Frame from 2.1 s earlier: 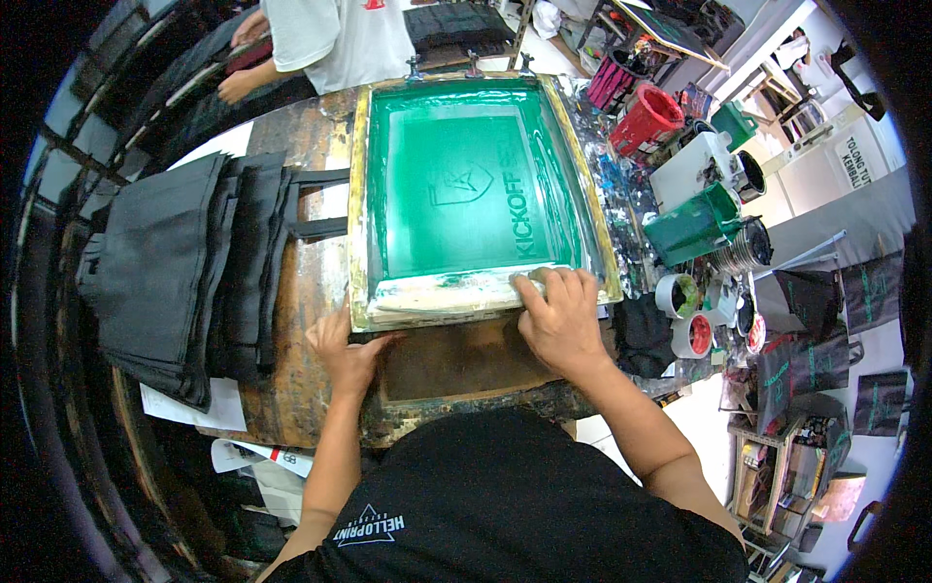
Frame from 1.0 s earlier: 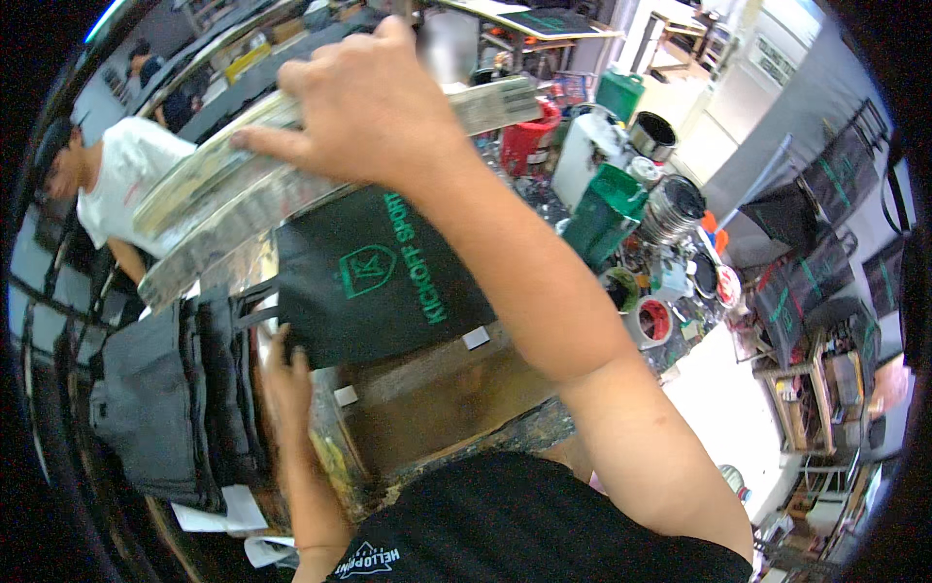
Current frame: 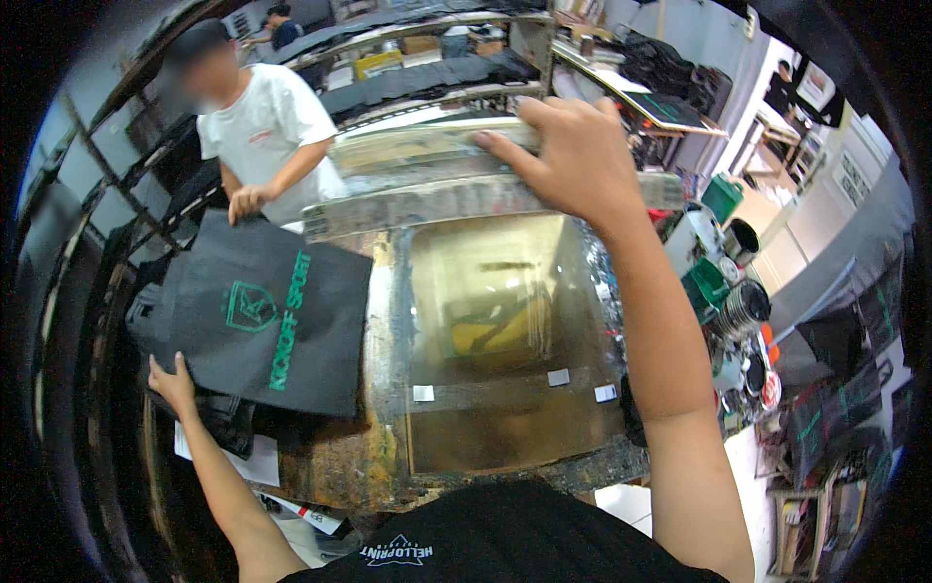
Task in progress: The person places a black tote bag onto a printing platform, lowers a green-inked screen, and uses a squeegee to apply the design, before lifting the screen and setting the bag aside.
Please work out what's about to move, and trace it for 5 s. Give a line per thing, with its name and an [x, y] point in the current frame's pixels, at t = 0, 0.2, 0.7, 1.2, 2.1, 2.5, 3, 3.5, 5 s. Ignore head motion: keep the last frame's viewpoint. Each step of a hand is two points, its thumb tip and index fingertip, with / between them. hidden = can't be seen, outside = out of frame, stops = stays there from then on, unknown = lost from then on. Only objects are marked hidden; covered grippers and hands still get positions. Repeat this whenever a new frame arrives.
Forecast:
wooden printing screen with green ink: [481, 201] [467, 197] [470, 185] [462, 188] [505, 185] [506, 196] [479, 208] [461, 210] [494, 301]
wooden squeegee: [459, 149] [453, 145] [467, 128] [448, 130] [473, 143] [438, 155] hidden hidden [475, 223]
black tote bag: [262, 313] [254, 252] [254, 252] [254, 252] hidden hidden hidden hidden hidden
black tote bag: hidden hidden [204, 333] [202, 321] [406, 324] [498, 297] [490, 307] [489, 312] hidden
left hand: [175, 354]/[152, 353] [213, 383]/[190, 371] [237, 393]/[231, 392] [207, 377]/[204, 375] [482, 364]/[478, 336] [564, 354]/[566, 328] [571, 373]/[570, 342] [449, 328]/[412, 294] [440, 431]/[387, 381]
right hand: [484, 144]/[535, 132] [494, 139]/[548, 134] [508, 115]/[553, 113] [492, 125]/[543, 118] [484, 92]/[551, 106] [471, 97]/[536, 119] [475, 98]/[532, 114] [491, 163]/[545, 160] [504, 239]/[499, 209]

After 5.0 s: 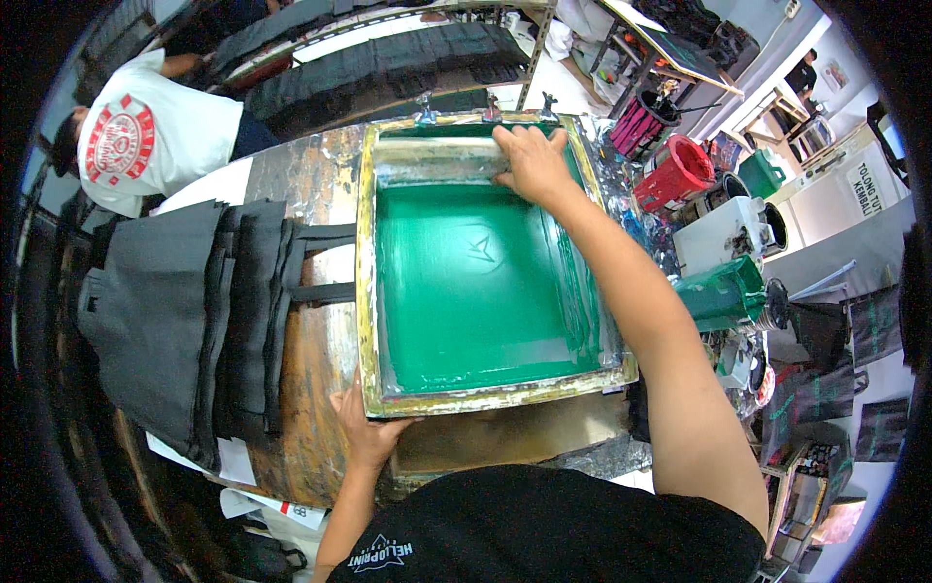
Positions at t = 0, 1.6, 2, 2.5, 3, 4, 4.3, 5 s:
wooden printing screen with green ink: [488, 265] [498, 279] [498, 279] [498, 279] [502, 282] [495, 128] [480, 122] [456, 126]
wooden squeegee: [463, 157] [473, 217] [484, 321] [490, 361] [494, 376] [495, 61] [475, 49] [484, 52]
black tote bag: hidden hidden hidden hidden hidden [521, 297] [338, 349] [67, 258]
left hand: [422, 418]/[356, 365] [454, 228]/[417, 222] [464, 337]/[424, 332] [463, 398]/[432, 361] [398, 404]/[347, 371] [332, 297]/[327, 266] [147, 272]/[153, 244] [171, 382]/[148, 373]
right hand: [499, 179]/[496, 142] [528, 213]/[520, 200] [542, 316]/[534, 303] [537, 366]/[537, 345] [526, 398]/[551, 359] [545, 10]/[624, 65] [556, 47]/[624, 40] [597, 65]/[643, 49]

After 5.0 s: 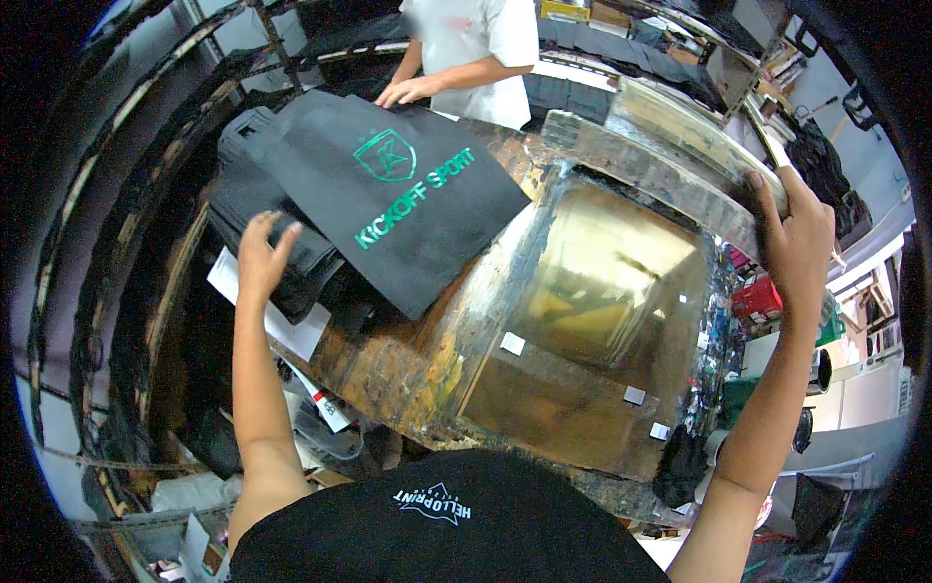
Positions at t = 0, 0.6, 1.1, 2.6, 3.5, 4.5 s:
wooden printing screen with green ink: [655, 178] [659, 193] [670, 202] [688, 191] [697, 198] [617, 280]
wooden squeegee: [699, 143] [699, 155] [694, 160] [710, 148] [714, 153] [590, 343]
black tote bag: [255, 197] [294, 176] [309, 168] [583, 263] [630, 305] hidden
left hand: [297, 230]/[275, 211] [305, 247]/[298, 245] [296, 241]/[293, 244] [587, 373]/[602, 319] [615, 367]/[612, 306] [506, 371]/[482, 308]
right hand: [752, 177]/[776, 180] [749, 190]/[772, 194] [741, 193]/[768, 201] [742, 142]/[768, 185] [739, 152]/[760, 180] [621, 375]/[641, 344]

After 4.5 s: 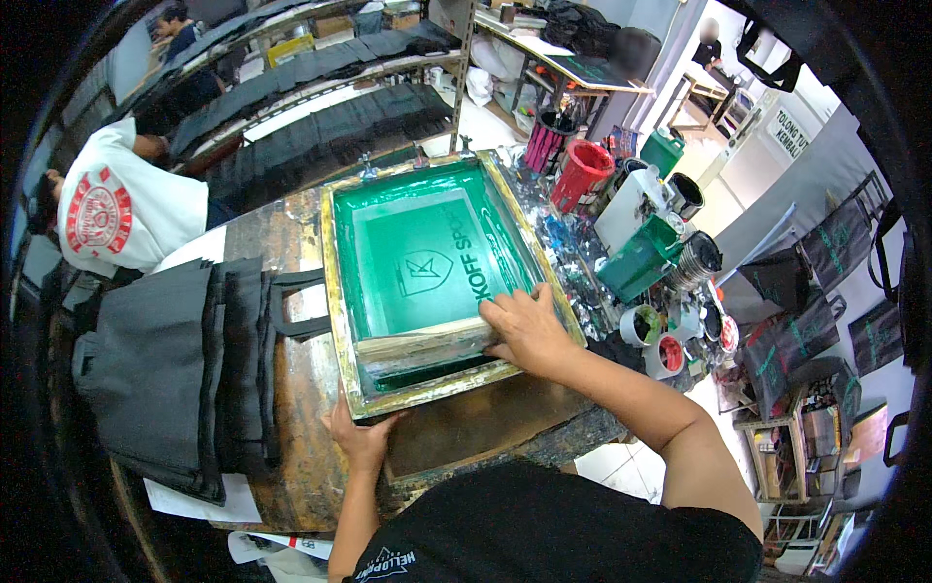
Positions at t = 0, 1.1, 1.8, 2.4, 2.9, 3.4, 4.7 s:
wooden printing screen with green ink: [434, 270] [439, 288] [439, 280] [439, 280] [439, 280] [439, 280] [430, 195]
wooden squeegee: [444, 344] [395, 177] [402, 173] [409, 191] [431, 287] [453, 354] [419, 141]
left hand: [403, 414]/[342, 381] [397, 431]/[351, 402] [377, 228]/[346, 195] [397, 200]/[368, 195] [419, 301]/[384, 299] [441, 374]/[405, 369] [372, 377]/[323, 346]
right hand: [494, 347]/[488, 311] [431, 184]/[420, 152] [440, 168]/[431, 152] [444, 190]/[431, 170] [480, 280]/[466, 263] [504, 345]/[492, 333] [437, 127]/[484, 108]

